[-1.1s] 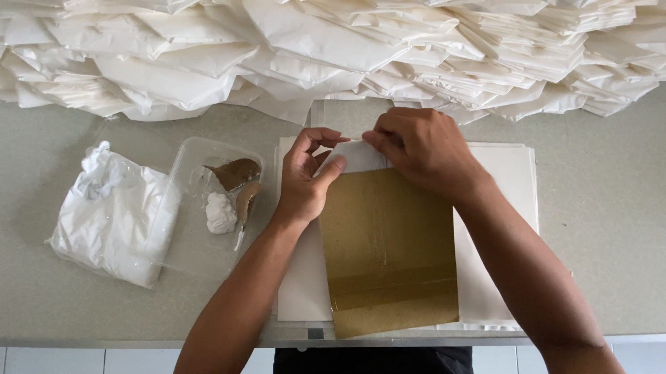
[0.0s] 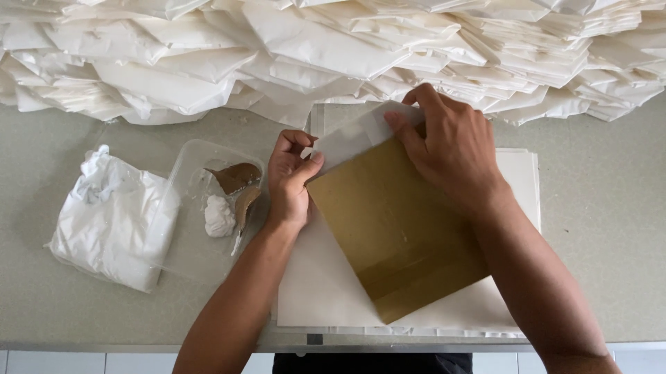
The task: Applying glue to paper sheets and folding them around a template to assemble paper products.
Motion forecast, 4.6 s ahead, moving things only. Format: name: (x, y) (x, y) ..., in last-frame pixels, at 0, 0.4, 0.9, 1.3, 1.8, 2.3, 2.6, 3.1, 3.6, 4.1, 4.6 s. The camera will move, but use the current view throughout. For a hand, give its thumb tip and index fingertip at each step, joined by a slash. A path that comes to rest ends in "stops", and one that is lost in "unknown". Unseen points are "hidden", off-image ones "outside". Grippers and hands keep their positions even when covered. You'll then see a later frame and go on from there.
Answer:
gold-brown folding cardboard template: (399, 229) (401, 250) (409, 261) (479, 313) (471, 291) (474, 287) (474, 294) (475, 277) (471, 276) stops
white folded paper bag: (359, 138) (354, 165) (365, 189) (377, 199) (382, 200) (378, 197) (378, 215) (375, 204) (377, 203) (375, 201) (372, 200)
left hand: (316, 154)/(303, 142) (346, 164)/(348, 163) (338, 159)/(335, 165) (322, 146)/(321, 158) (322, 148)/(319, 160) (321, 146)/(319, 164) (331, 153)/(337, 161) (316, 146)/(324, 155) stops
right hand: (391, 112)/(412, 103) (384, 146)/(401, 142) (414, 161)/(443, 177) (471, 246)/(456, 227) (460, 202)/(462, 187) (454, 179)/(455, 178) (449, 188)/(448, 188) (457, 220)/(446, 179) (447, 218)/(451, 185) (444, 215)/(444, 197) (436, 221)/(433, 213)

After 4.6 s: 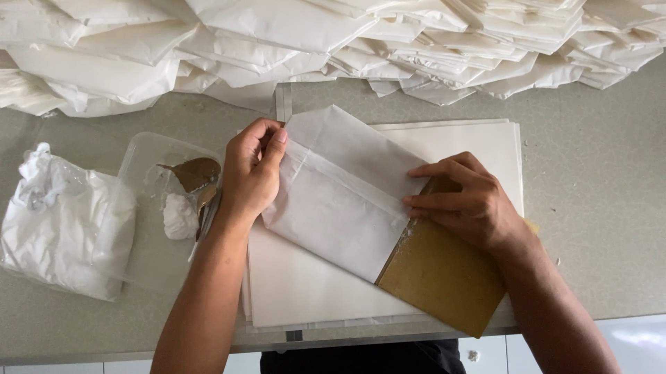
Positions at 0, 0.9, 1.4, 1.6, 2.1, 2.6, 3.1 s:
left hand: (279, 132)/(289, 140) (277, 132)/(281, 147) (275, 131)/(284, 141) (274, 131)/(284, 141) (276, 131)/(285, 141) (275, 131)/(284, 141) (299, 147)/(292, 140)
right hand: (413, 210)/(409, 202) (419, 205)/(437, 186) (412, 207)/(432, 173) stops

